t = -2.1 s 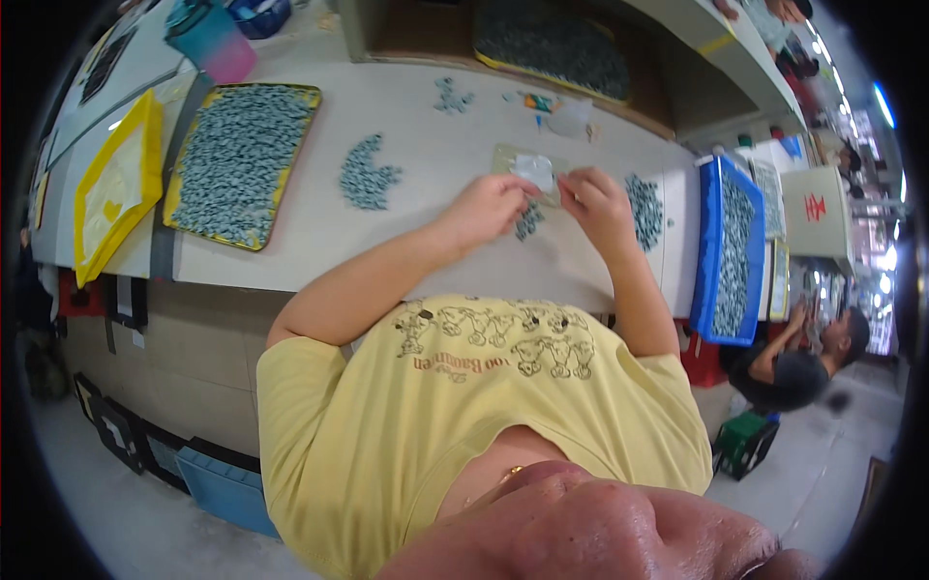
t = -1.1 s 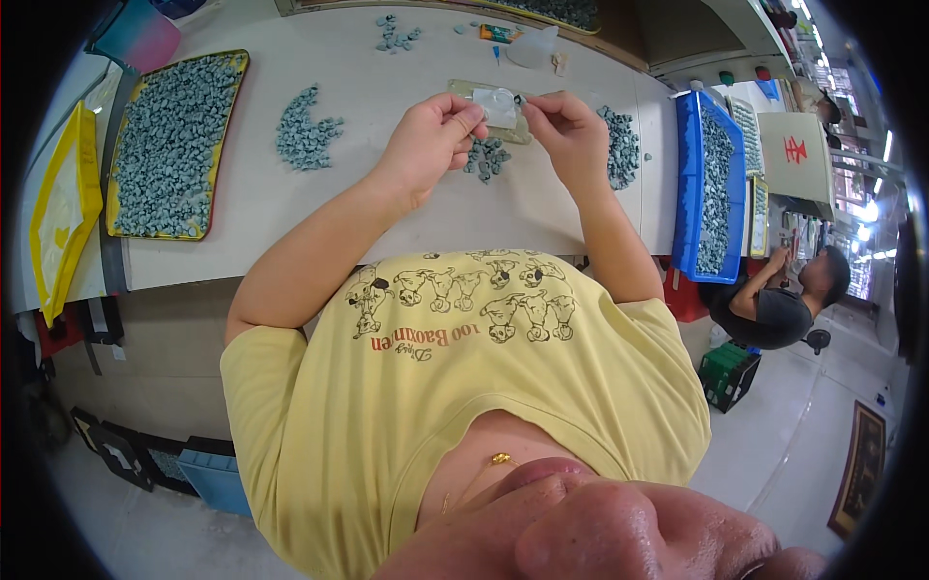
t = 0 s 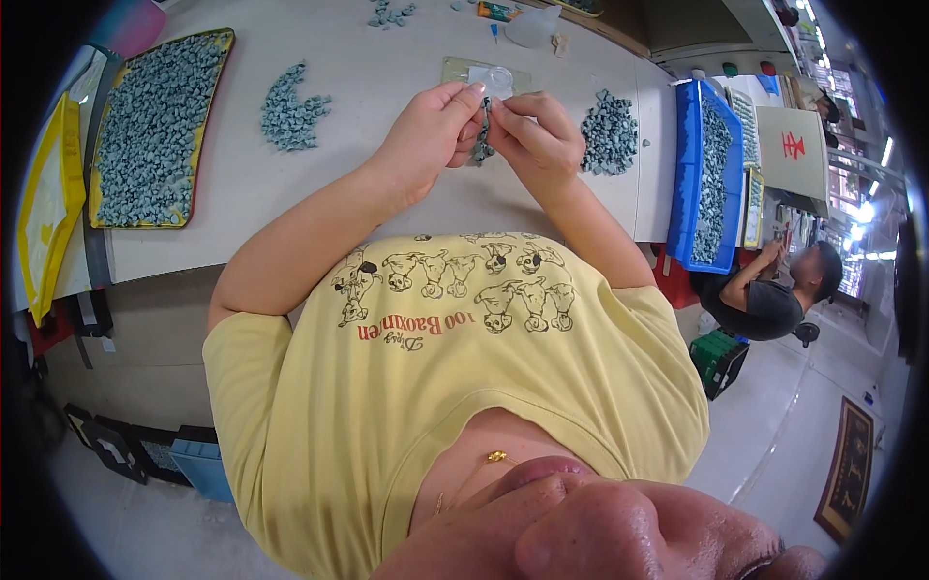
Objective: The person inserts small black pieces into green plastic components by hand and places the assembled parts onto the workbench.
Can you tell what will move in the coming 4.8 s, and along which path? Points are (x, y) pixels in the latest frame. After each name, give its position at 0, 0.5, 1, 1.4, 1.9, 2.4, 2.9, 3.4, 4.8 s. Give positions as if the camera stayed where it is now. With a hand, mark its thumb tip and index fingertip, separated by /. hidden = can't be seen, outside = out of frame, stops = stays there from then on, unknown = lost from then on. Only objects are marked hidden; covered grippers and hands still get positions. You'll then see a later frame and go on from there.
small green plastic component: hidden hidden hidden hidden (498, 105) (513, 88) (503, 81) (508, 85) (486, 98)
left hand: (478, 90)/(477, 117) (485, 85)/(481, 116) (488, 90)/(481, 123) (494, 98)/(481, 124) (489, 110)/(499, 123) (472, 116)/(486, 113) (467, 97)/(480, 102) (478, 89)/(484, 89) (475, 86)/(473, 107)
right hand: (495, 116)/(496, 110) (500, 120)/(501, 105) (595, 114)/(599, 102) (584, 107)/(590, 98) (510, 117)/(510, 104) (523, 106)/(522, 96) (519, 99)/(511, 84) (518, 94)/(513, 93) (487, 111)/(494, 103)

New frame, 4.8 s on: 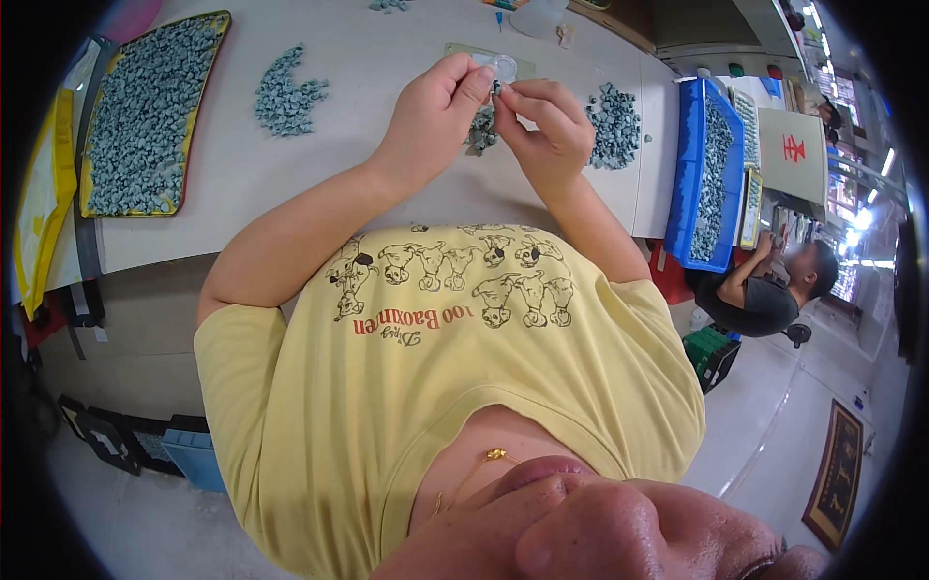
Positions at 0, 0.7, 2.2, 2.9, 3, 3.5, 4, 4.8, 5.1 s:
small green plastic component: hidden hidden (520, 69) (517, 70) (522, 71) (509, 81) (489, 87) (469, 71) hidden
left hand: (486, 74)/(482, 96) (473, 86)/(478, 91) (467, 78)/(481, 81) (472, 83)/(487, 83) (475, 82)/(486, 80) (469, 68)/(480, 99) (475, 78)/(479, 110) (464, 63)/(462, 89) (459, 90)/(449, 105)
right hand: (497, 101)/(506, 92) (592, 109)/(591, 97) (532, 85)/(533, 78) (528, 84)/(531, 74) (526, 83)/(529, 76) (513, 92)/(519, 88) (502, 99)/(503, 93) (478, 128)/(478, 99) (424, 203)/(407, 193)

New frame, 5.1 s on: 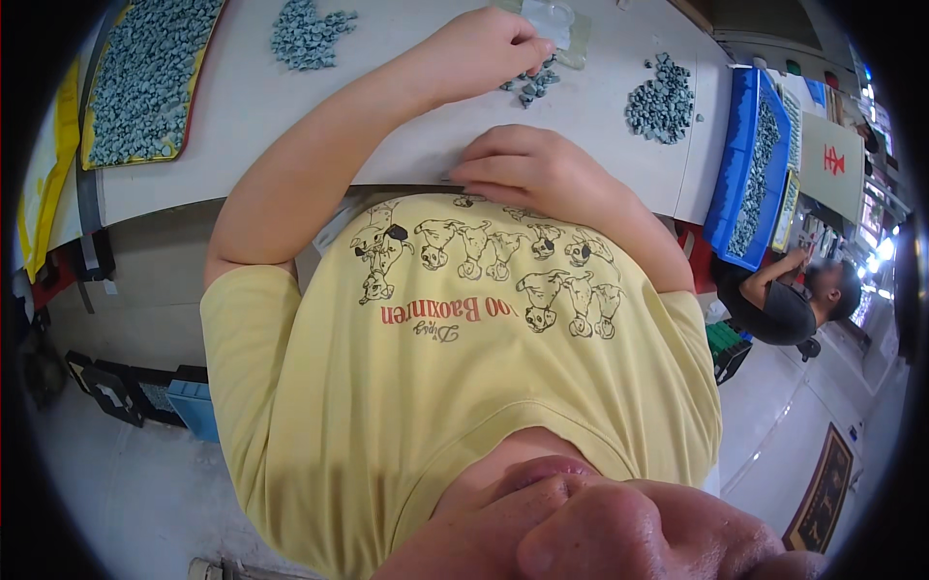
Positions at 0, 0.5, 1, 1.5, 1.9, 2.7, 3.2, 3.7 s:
left hand: (543, 48)/(524, 63) (584, 65)/(559, 86) (631, 88)/(618, 116) (599, 20)/(588, 48) (600, 21)/(593, 55) (578, 8)/(599, 17) (579, 20)/(587, 20) (627, 55)/(623, 39)
right hand: (482, 189)/(462, 175) (514, 196)/(491, 180) (619, 99)/(645, 69) unknown

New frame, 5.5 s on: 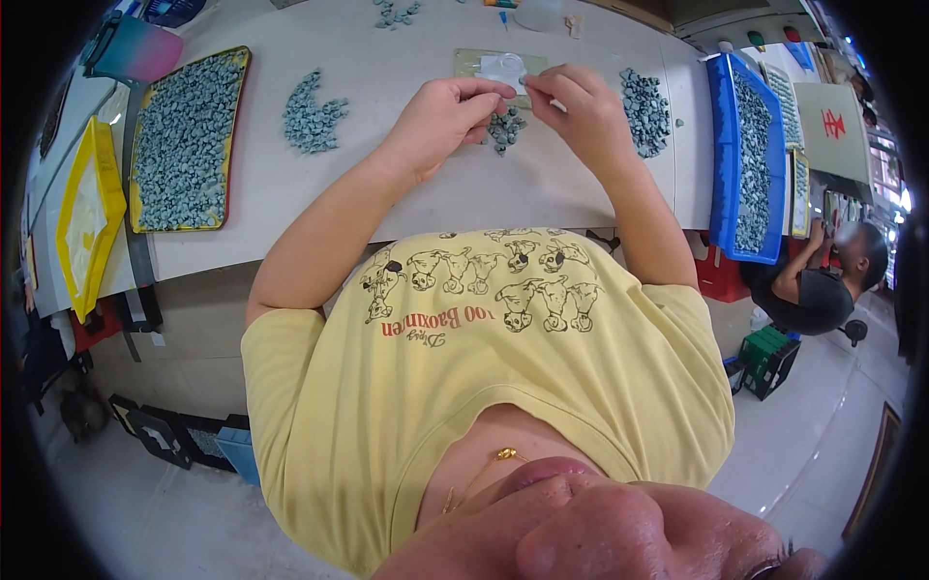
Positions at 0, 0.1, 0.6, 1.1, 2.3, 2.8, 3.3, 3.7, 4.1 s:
small green plastic component: (523, 80) (526, 70) (519, 64) (510, 66) (496, 83) hidden hidden hidden hidden
left hand: (500, 95)/(510, 99) (496, 93)/(507, 92) (492, 92)/(495, 85) (478, 65)/(485, 88) (483, 67)/(488, 102) (476, 87)/(490, 82) (461, 56)/(480, 67) (498, 77)/(517, 98) (492, 81)/(505, 95)
right hand: (531, 98)/(529, 85) (539, 83)/(538, 72) (538, 81)/(528, 68) (520, 77)/(522, 70) (522, 87)/(518, 71) (627, 103)/(621, 94) (592, 75)/(587, 62) (515, 97)/(512, 80) (519, 99)/(515, 89)

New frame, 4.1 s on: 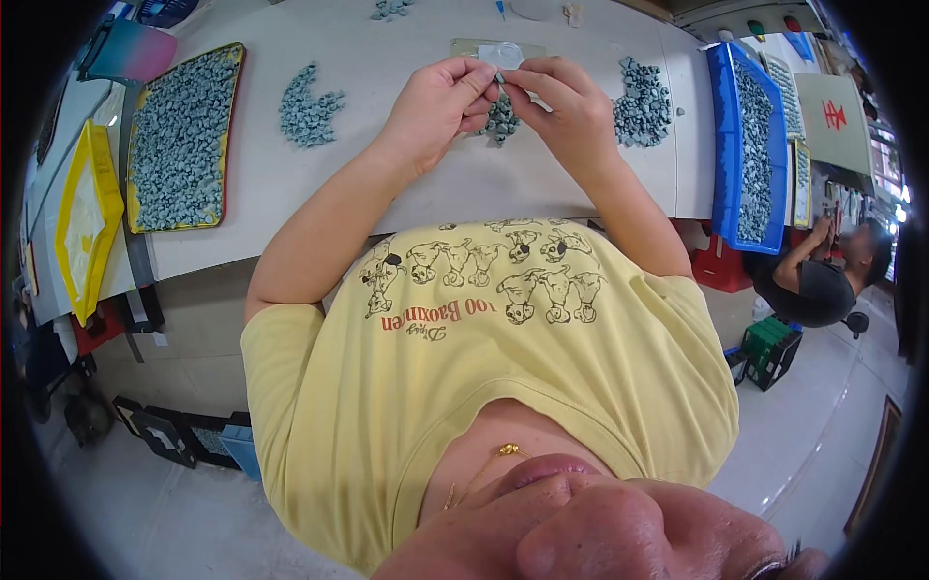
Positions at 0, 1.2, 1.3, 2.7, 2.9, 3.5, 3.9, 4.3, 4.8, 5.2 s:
small green plastic component: (499, 77) (516, 50) (516, 51) (506, 64) (508, 65) hidden hidden hidden hidden hidden
small green plastic component: hidden hidden hidden hidden hidden hidden (597, 85) (516, 83) (522, 82) (532, 75)
left hand: (488, 68)/(501, 82) (485, 68)/(491, 64) (489, 70)/(494, 65) (492, 62)/(496, 79) (497, 66)/(501, 82) (501, 81)/(500, 97) (479, 72)/(488, 63) (505, 75)/(522, 94) (512, 81)/(520, 99) (508, 79)/(523, 90)
right hand: (516, 86)/(511, 76) (528, 65)/(528, 53) (527, 65)/(526, 57) (522, 80)/(516, 63) (518, 83)/(514, 65) (617, 95)/(613, 83) (596, 88)/(592, 76) (528, 94)/(529, 78) (535, 94)/(533, 81) (545, 88)/(545, 77)

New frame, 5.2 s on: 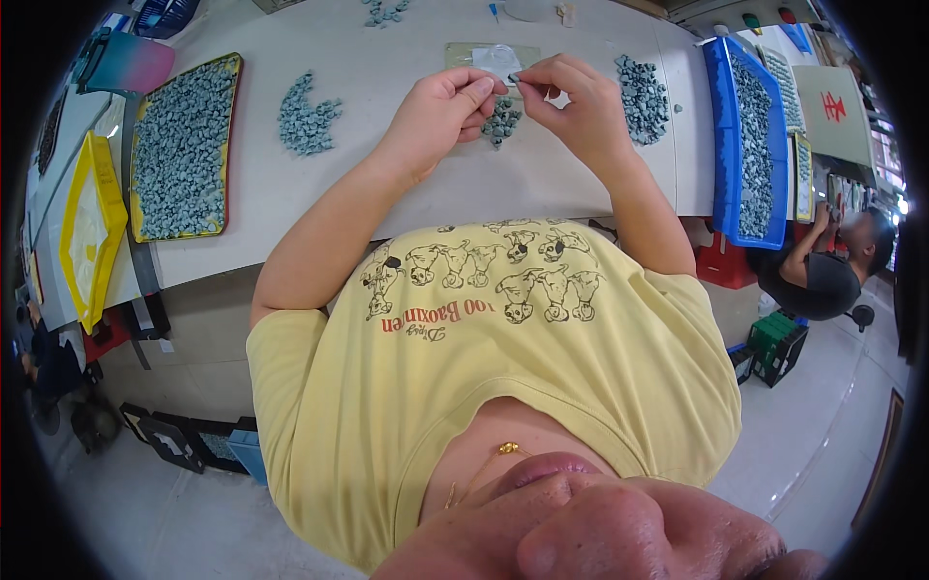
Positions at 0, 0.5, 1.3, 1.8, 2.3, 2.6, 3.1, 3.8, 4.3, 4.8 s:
small green plastic component: (512, 78) (505, 89) (509, 81) (517, 73) (498, 76) (485, 81) (486, 90) (520, 58) (514, 58) (509, 74)
left hand: (489, 83)/(506, 93) (493, 90)/(507, 96) (494, 87)/(508, 89) (490, 81)/(505, 75) (473, 63)/(485, 90) (474, 63)/(466, 101) (475, 68)/(476, 110) (462, 61)/(478, 91) (468, 72)/(480, 88) (486, 75)/(494, 99)
right hand: (526, 90)/(525, 79) (519, 99)/(519, 86) (523, 92)/(525, 83) (528, 85)/(530, 76) (513, 89)/(513, 79) (502, 93)/(500, 82) (496, 104)/(497, 93) (540, 76)/(532, 62) (533, 72)/(526, 62) (522, 84)/(525, 76)

